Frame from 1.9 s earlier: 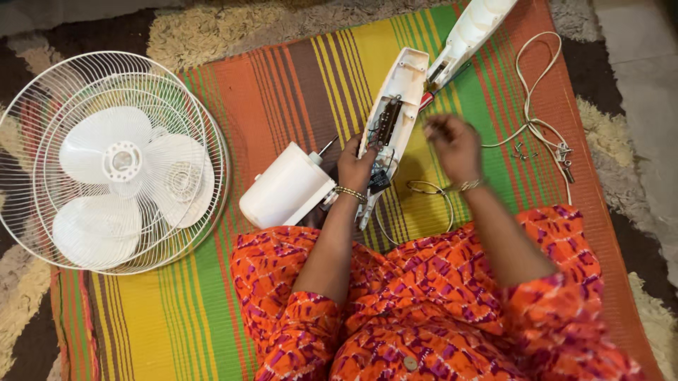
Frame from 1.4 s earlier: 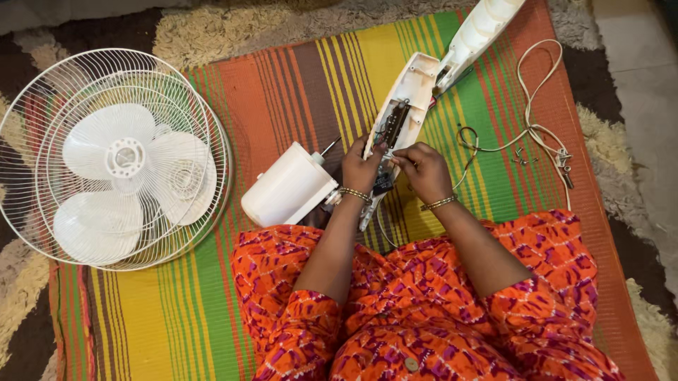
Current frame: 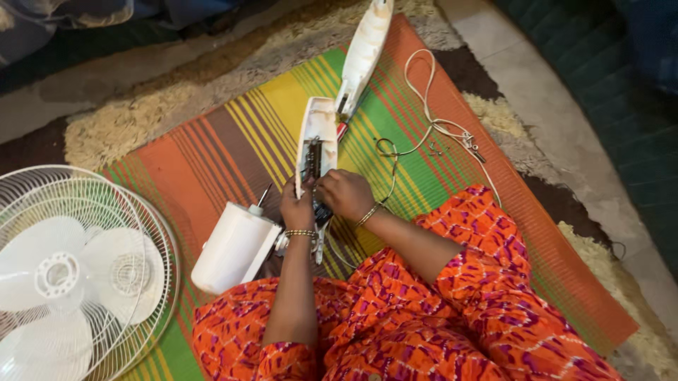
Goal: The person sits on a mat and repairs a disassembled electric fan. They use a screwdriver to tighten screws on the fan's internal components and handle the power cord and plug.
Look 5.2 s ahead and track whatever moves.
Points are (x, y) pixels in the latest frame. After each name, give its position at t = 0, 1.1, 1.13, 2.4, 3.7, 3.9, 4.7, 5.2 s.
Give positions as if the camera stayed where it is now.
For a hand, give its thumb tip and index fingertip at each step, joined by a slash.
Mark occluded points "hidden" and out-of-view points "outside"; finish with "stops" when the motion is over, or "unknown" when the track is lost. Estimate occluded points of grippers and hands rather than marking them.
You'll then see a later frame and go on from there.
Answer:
white fan switch housing with motor: (316, 155) (317, 156) (317, 155) (327, 165) (321, 167) (317, 166) (311, 161) (323, 166)
left hand: (308, 182)/(302, 178) (310, 184)/(305, 180) (311, 184)/(305, 180) (327, 201)/(314, 185) (312, 196)/(299, 181) (312, 195)/(302, 180) (302, 194)/(293, 177) (308, 195)/(299, 177)
right hand: (321, 191)/(324, 186) (324, 193)/(326, 191) (324, 193)/(326, 190) (332, 195)/(332, 187) (338, 196)/(326, 187) (334, 197)/(324, 188) (334, 193)/(330, 188) (341, 197)/(338, 194)

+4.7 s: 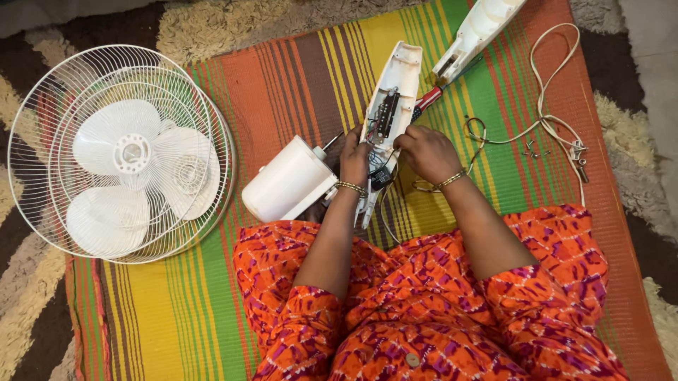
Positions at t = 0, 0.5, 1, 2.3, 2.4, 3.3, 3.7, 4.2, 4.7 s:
white fan switch housing with motor: (389, 113) (400, 122) (392, 116) (395, 115) (396, 116) (395, 113) stops
left hand: (367, 144)/(363, 125) (373, 147)/(370, 126) (368, 145)/(365, 123) (370, 147)/(366, 126) (371, 148)/(368, 127) (369, 146)/(367, 123) (378, 144)/(357, 115) (379, 137)/(353, 116) (380, 136)/(343, 116)
right hand: (402, 154)/(400, 147) (408, 160)/(406, 156) (398, 140)/(399, 130) (385, 148)/(394, 148) (385, 146)/(394, 148) (385, 146)/(393, 146) (390, 147)/(392, 145) (386, 150)/(391, 144) (385, 149)/(391, 145)

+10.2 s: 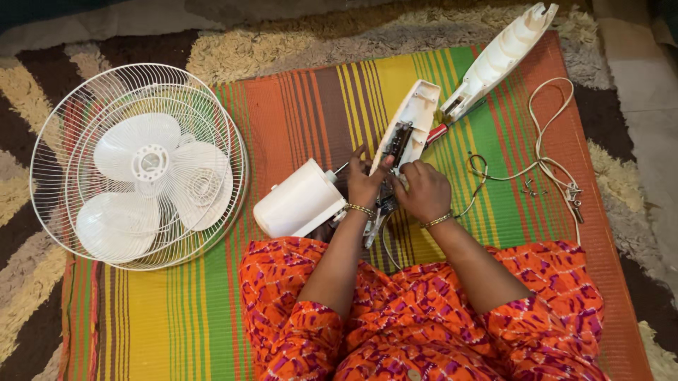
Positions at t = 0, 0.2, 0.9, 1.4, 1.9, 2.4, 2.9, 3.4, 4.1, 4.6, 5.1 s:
flag-patterned screwdriver: (436, 132) (436, 132) (436, 132) (436, 132) (436, 132) (436, 132) (436, 132) (436, 132) (436, 132) (436, 132) (448, 143)
right hand: (394, 180)/(404, 175) (395, 180)/(400, 173) (395, 179)/(402, 179) (390, 180)/(402, 175) (394, 179)/(404, 178) (396, 180)/(406, 178) (396, 179)/(405, 178) (396, 181)/(403, 179) (426, 158)/(423, 161) (415, 172)/(417, 148) (413, 167)/(440, 152)

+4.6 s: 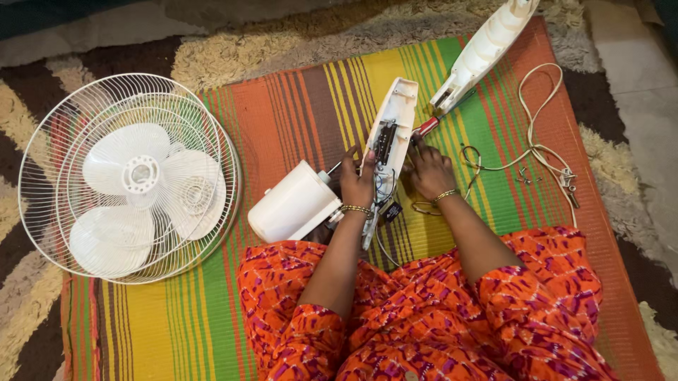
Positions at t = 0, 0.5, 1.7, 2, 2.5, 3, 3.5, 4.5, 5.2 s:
white fan switch housing with motor: (387, 143) (389, 149) (370, 162) (366, 155) (375, 116) (342, 93) (344, 84) (351, 101) (353, 108)
flag-patterned screwdriver: (427, 126) (440, 139) (542, 230) (605, 266) outside outside (508, 349) (406, 176) (404, 169)
left hand: (372, 154)/(354, 148) (375, 159)/(357, 153) (374, 192)/(355, 176) (372, 182)/(353, 169) (361, 139)/(344, 125) (332, 115)/(313, 99) (329, 109)/(320, 101) (342, 120)/(329, 105) (344, 126)/(334, 111)
right hand: (410, 168)/(411, 143) (408, 163)/(434, 147) (489, 205)/(495, 182) (544, 223)/(546, 187) (641, 340)/(643, 312) (588, 358)/(596, 310) (465, 256)/(471, 212) (421, 190)/(421, 160) (420, 190)/(421, 161)

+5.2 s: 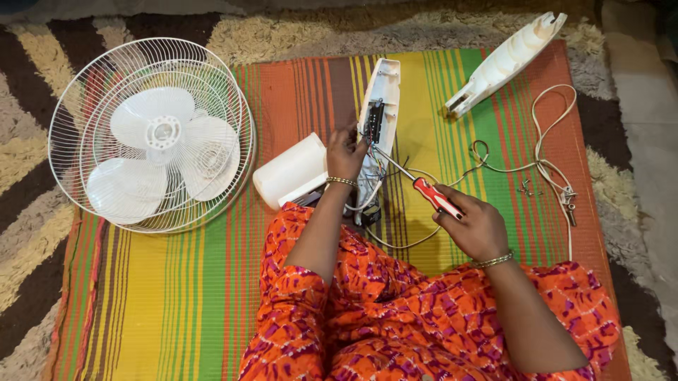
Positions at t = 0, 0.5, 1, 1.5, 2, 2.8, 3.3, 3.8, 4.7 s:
white fan switch housing with motor: (376, 124) (377, 126) (382, 135) (382, 147) stops
flag-patterned screwdriver: (427, 190) (426, 184) (433, 177) (424, 179) (431, 175) (422, 170) (423, 168) (415, 173) (428, 172)
left hand: (365, 140)/(357, 124) (367, 143)/(359, 125) (370, 149)/(364, 132) (371, 157)/(366, 138) (368, 149)/(359, 141) (373, 157)/(356, 143) (367, 163)/(355, 139) (363, 170)/(360, 140) (362, 172)/(360, 141)
right hand: (434, 215)/(438, 186) (444, 209)/(432, 189) (445, 191)/(478, 170) (436, 187)/(460, 178) (450, 191)/(458, 169) (442, 186)/(445, 162) (433, 174)/(459, 161) (427, 176)/(455, 176) (441, 182)/(462, 157)

